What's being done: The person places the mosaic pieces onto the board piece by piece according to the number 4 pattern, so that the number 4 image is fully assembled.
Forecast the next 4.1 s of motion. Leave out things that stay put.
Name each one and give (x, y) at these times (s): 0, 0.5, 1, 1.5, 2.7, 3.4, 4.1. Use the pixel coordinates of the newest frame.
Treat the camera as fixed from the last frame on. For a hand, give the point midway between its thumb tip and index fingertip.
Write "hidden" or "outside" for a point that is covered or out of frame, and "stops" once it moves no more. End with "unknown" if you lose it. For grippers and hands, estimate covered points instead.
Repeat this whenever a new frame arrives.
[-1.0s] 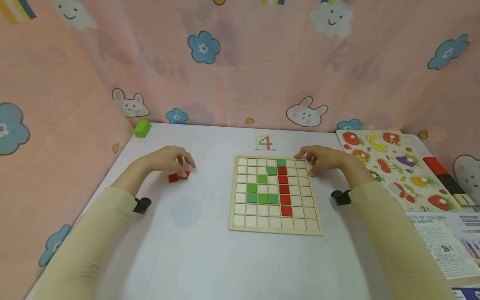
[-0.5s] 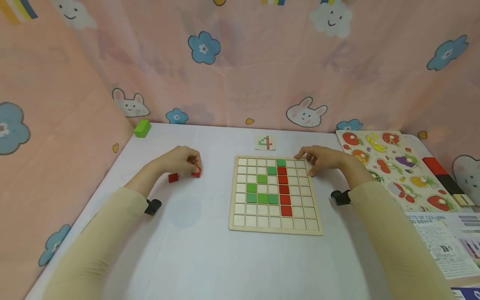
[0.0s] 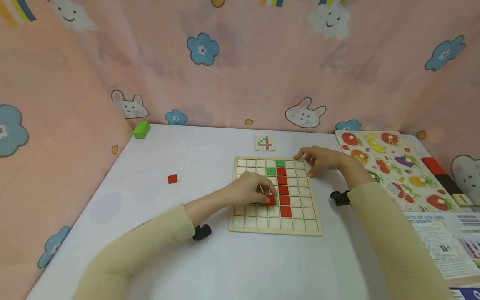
red square mosaic tile: (271, 201) (288, 224) stops
red square mosaic tile: (173, 178) (173, 178) (173, 178) (173, 178) (247, 176) (296, 203) (295, 201)
left hand: (273, 200) (290, 223) (270, 204) (186, 173) (248, 177) (299, 201) (284, 197)

